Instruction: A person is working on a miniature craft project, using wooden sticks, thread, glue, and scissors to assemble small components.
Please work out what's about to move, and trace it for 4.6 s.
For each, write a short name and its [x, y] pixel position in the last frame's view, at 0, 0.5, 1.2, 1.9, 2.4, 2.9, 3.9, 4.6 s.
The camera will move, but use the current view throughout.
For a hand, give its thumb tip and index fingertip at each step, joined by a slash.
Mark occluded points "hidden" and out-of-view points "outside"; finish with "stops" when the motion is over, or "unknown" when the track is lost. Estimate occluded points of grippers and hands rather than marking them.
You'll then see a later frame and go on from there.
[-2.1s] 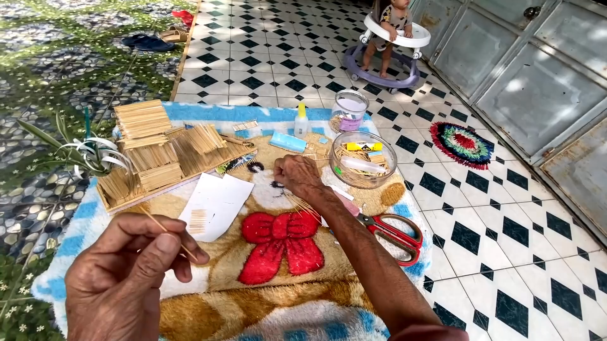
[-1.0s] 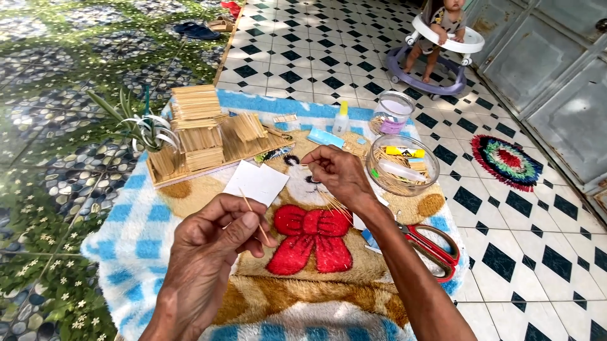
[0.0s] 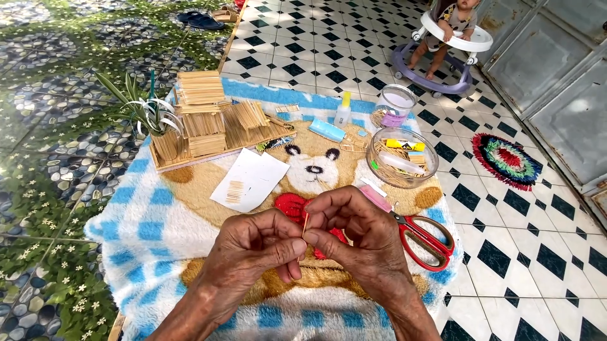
thin wooden toothpick: [304, 229] [303, 228] [302, 226] [295, 232] [292, 230] [297, 229] [301, 230] [306, 220]
short wooden stick piece: hidden hidden hidden [326, 240] [307, 252] [302, 251] [304, 254] [304, 236]
left hand: [306, 244]/[304, 244] [306, 246]/[304, 249] [304, 241]/[305, 250] [289, 238]/[295, 243] [295, 230]/[296, 236] [300, 234]/[293, 227] [297, 238]/[296, 232] [306, 248]/[303, 251]
right hand: [304, 236]/[313, 210] [305, 233]/[314, 209] [308, 236]/[314, 213] [324, 229]/[320, 217] [308, 239]/[311, 228] [301, 241]/[302, 222] [298, 244]/[299, 204] [321, 223]/[308, 212]

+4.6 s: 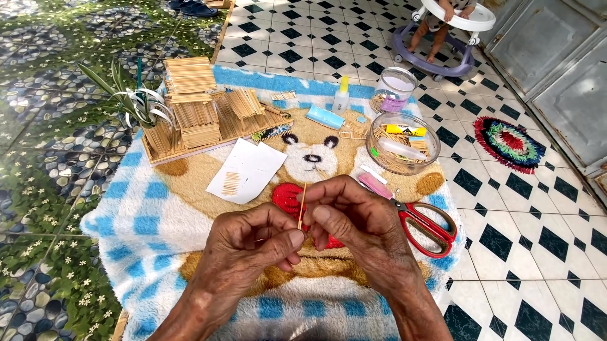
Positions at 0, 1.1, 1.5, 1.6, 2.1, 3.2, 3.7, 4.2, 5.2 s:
thin wooden toothpick: [302, 208] [306, 208] [308, 209] [308, 209] [305, 208] [305, 211] [300, 216] [293, 221] [303, 210]
left hand: [303, 238]/[299, 241] [303, 237]/[302, 240] [303, 236]/[303, 238] [302, 235]/[301, 237] [299, 232]/[297, 228] [301, 229]/[296, 232] [296, 230]/[292, 234] [289, 231]/[287, 230] [279, 212]/[284, 212]
right hand: [317, 211]/[303, 200] [306, 219]/[308, 224] [302, 221]/[308, 228] [302, 221]/[308, 228] [301, 218]/[304, 219] [301, 220]/[301, 216] [301, 216]/[302, 214] [300, 216]/[303, 214] [319, 210]/[314, 206]

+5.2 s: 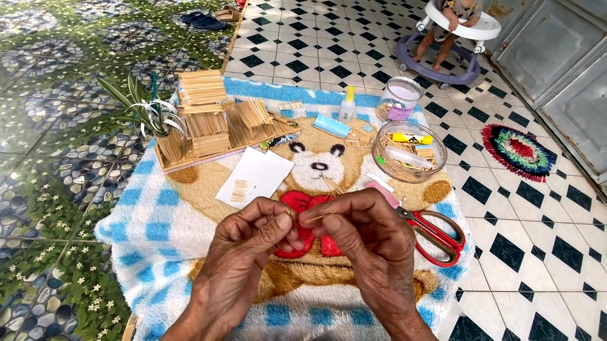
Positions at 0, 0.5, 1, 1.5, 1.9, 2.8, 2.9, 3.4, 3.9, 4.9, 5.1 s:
thin wooden toothpick: [313, 219] [307, 216] [299, 237] [299, 217] [293, 218] [304, 230] [313, 235] [310, 229] [310, 229] [308, 232] [307, 224]
left hand: [289, 221]/[294, 220] [295, 228]/[302, 227] [294, 229]/[303, 229] [290, 223]/[293, 224] [287, 223]/[290, 220] [296, 225]/[299, 223] [306, 235]/[308, 235] [310, 240]/[310, 240] [308, 238]/[310, 239] [310, 238]/[307, 240] [303, 234]/[308, 233]
right hand: [328, 219]/[324, 215] [315, 231]/[312, 224] [307, 245]/[296, 234] [304, 233]/[308, 216] [298, 234]/[309, 211] [315, 226]/[312, 223] [320, 229]/[319, 222] [316, 231]/[317, 219] [314, 230]/[315, 220] [313, 233]/[311, 227] [302, 242]/[304, 201]

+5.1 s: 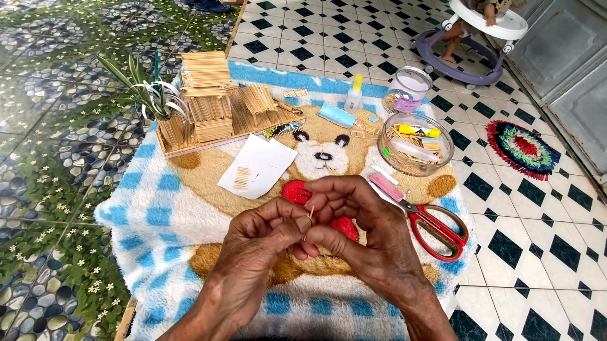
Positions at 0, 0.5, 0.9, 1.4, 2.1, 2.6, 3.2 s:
thin wooden toothpick: [311, 213] [299, 208] [299, 208] [305, 217] [306, 220] [300, 217] [290, 206]
left hand: [307, 224]/[311, 223] [298, 218]/[298, 219] [298, 214]/[300, 217] [308, 225]/[305, 228] [298, 232]/[299, 232] [297, 226]/[298, 227] [289, 210]/[288, 216]
right hand: [306, 232]/[309, 190] [290, 239]/[304, 179] [284, 251]/[307, 174] [311, 217]/[314, 214] [311, 223]/[312, 212] [307, 217]/[312, 215] [307, 224]/[312, 218]

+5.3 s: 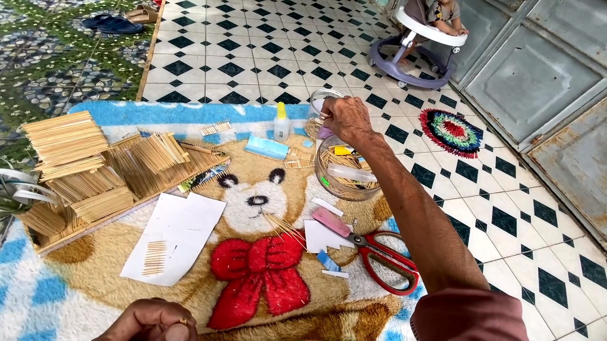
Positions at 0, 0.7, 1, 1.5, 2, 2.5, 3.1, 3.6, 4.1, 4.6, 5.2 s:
thin wooden toothpick: [184, 321] [186, 319] [182, 315] [173, 305] [168, 316] outside outside outside outside outside outside
thin wooden toothpick: hidden hidden hidden hidden [257, 250] outside outside outside outside stops
small clear jar with purple label: [324, 114] [325, 112] [325, 113] [323, 128] stops
left hand: [187, 330]/[187, 322] [185, 332]/[187, 321] [178, 326]/[183, 318] [170, 320]/[178, 326] [166, 338]/[173, 324] outside outside outside outside outside outside
right hand: [326, 122]/[324, 115] [304, 148]/[300, 140] [305, 143]/[305, 137] [282, 225]/[281, 231] [264, 261]/[266, 267] outside outside/[251, 338] outside outside/[229, 339] outside outside

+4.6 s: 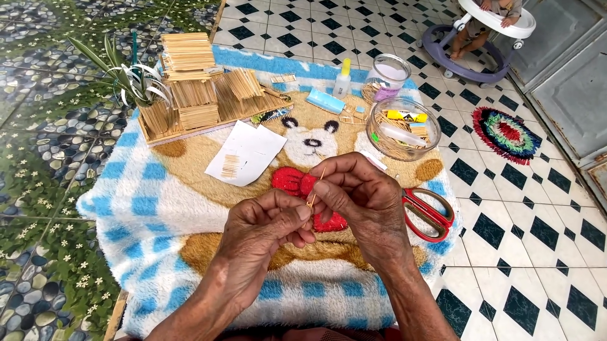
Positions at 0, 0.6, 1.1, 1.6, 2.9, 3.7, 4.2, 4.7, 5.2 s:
thin wooden toothpick: [316, 189] [314, 190] [315, 188] [311, 192] [297, 190] [299, 208] [297, 194] hidden hidden
left hand: [307, 213]/[310, 215] [306, 213]/[307, 217] [305, 212]/[307, 214] [301, 212]/[301, 216] [287, 196]/[288, 199] [288, 196]/[292, 199] [297, 202]/[299, 206] stops
right hand: [316, 188]/[316, 175] [310, 195]/[312, 178] [306, 199]/[318, 179] [303, 200]/[312, 183] [305, 201]/[311, 199] [301, 196]/[303, 185] stops

